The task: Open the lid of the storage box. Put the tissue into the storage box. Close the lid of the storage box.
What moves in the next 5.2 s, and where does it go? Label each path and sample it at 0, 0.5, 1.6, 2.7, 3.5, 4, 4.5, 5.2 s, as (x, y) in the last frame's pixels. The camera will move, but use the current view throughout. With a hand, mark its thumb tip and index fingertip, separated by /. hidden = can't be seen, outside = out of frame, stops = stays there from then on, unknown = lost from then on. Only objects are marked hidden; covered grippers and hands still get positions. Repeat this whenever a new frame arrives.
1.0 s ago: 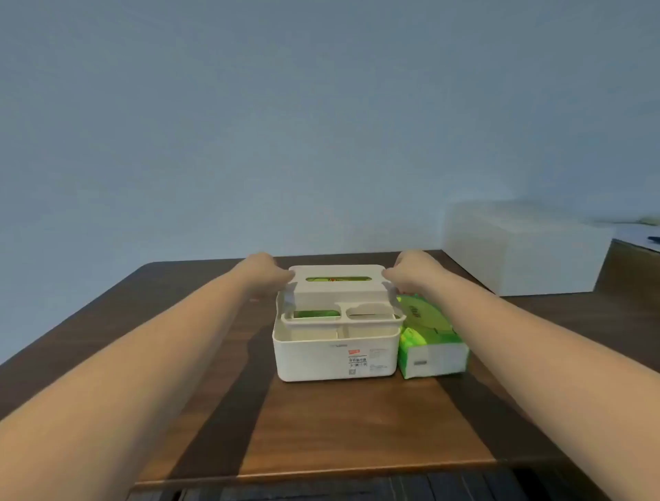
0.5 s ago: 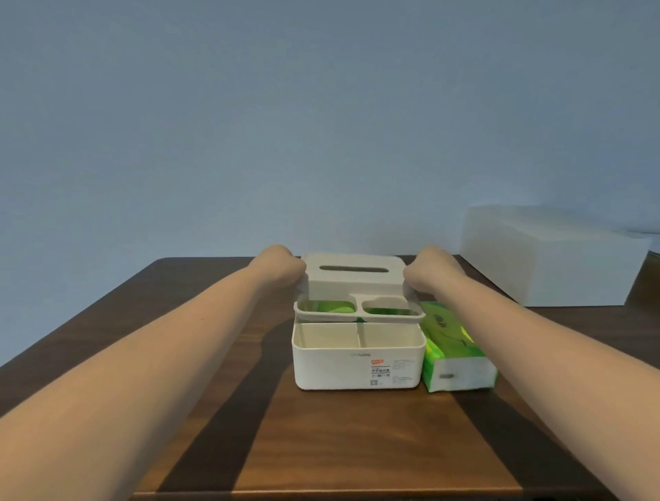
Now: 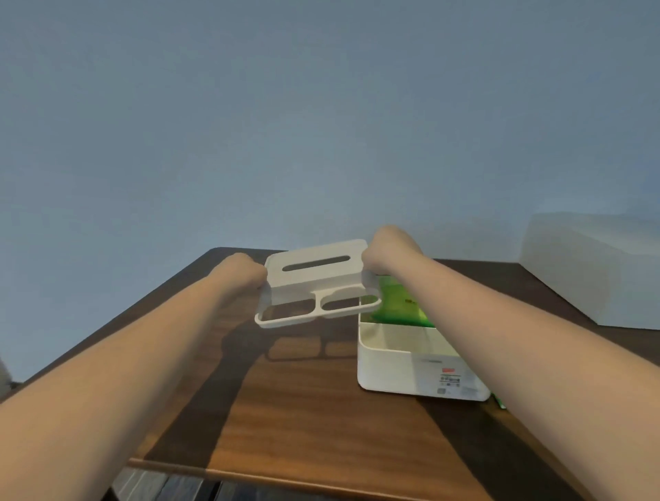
white slotted box lid: (318, 282) (272, 322) (295, 331) (295, 331) (295, 331) (295, 331) (276, 330) (276, 326)
crumpled green tissue pack: (402, 305) (402, 305) (402, 305) (406, 224) (350, 277) (346, 284) stops
full green tissue pack: (500, 403) (500, 403) (500, 403) (533, 351) (432, 290) (427, 299) (421, 298) (421, 298)
left hand: (252, 282)/(254, 285) (213, 321)/(212, 325) (347, 269)/(335, 283) (357, 229)/(360, 235) (315, 280)/(316, 290) (308, 277)/(308, 289) (249, 297)/(248, 302) (229, 310)/(228, 318)
right hand: (372, 282)/(377, 271) (318, 310)/(320, 306) (435, 248)/(427, 244) (494, 337)/(509, 295) (425, 308)/(384, 253) (401, 304)/(383, 275) (329, 276)/(324, 277) (312, 306)/(313, 314)

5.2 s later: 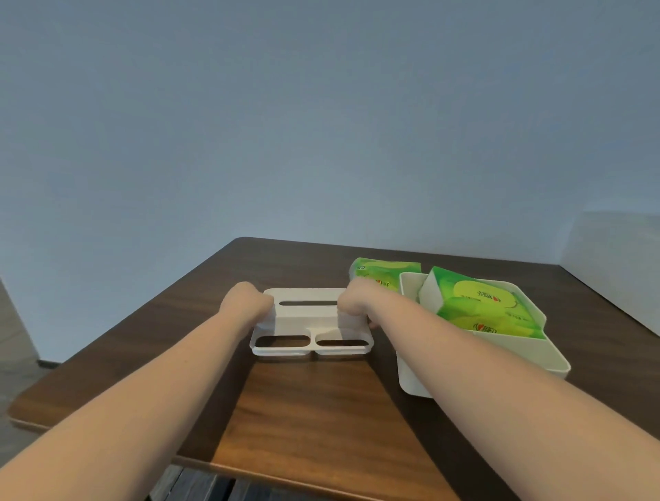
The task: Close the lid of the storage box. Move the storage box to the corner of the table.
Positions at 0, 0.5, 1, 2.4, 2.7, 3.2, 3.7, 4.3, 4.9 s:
white slotted box lid: (310, 320) (367, 271) (471, 303) (462, 313) (465, 311) (471, 311) (471, 310) (485, 305) (536, 268)
white storage box: (485, 346) (485, 346) (485, 346) (485, 346) (485, 346) (485, 346) (485, 346) (488, 360) (540, 306)
full green tissue pack: (481, 306) (481, 306) (481, 306) (481, 306) (481, 306) (481, 306) (481, 306) (504, 294) (552, 257)
left hand: (262, 301)/(260, 309) (310, 254)/(310, 264) (403, 260)/(411, 279) (395, 285)/(407, 294) (422, 289)/(420, 310) (419, 319)/(428, 309) (426, 327)/(427, 319) (458, 362)/(433, 323) (517, 307)/(498, 286)
right hand: (352, 301)/(351, 309) (414, 247)/(423, 243) (531, 297)/(533, 302) (528, 309)/(512, 307) (534, 296)/(523, 319) (542, 324)/(522, 328) (538, 335)/(525, 340) (539, 379)/(534, 342) (582, 320)/(583, 291)

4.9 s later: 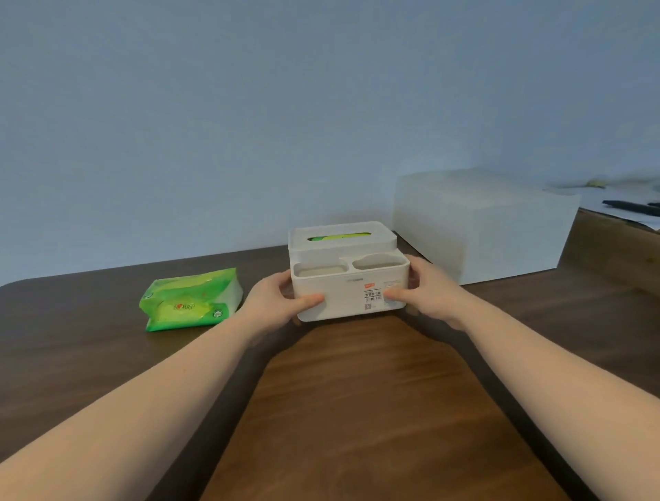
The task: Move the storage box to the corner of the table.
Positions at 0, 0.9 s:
white slotted box lid: (343, 248) (377, 214)
white storage box: (350, 288) (381, 244)
full green tissue pack: (339, 237) (371, 207)
left hand: (323, 298)/(311, 276) (361, 254)/(347, 244)
right hand: (385, 293)/(387, 261) (413, 243)/(420, 243)

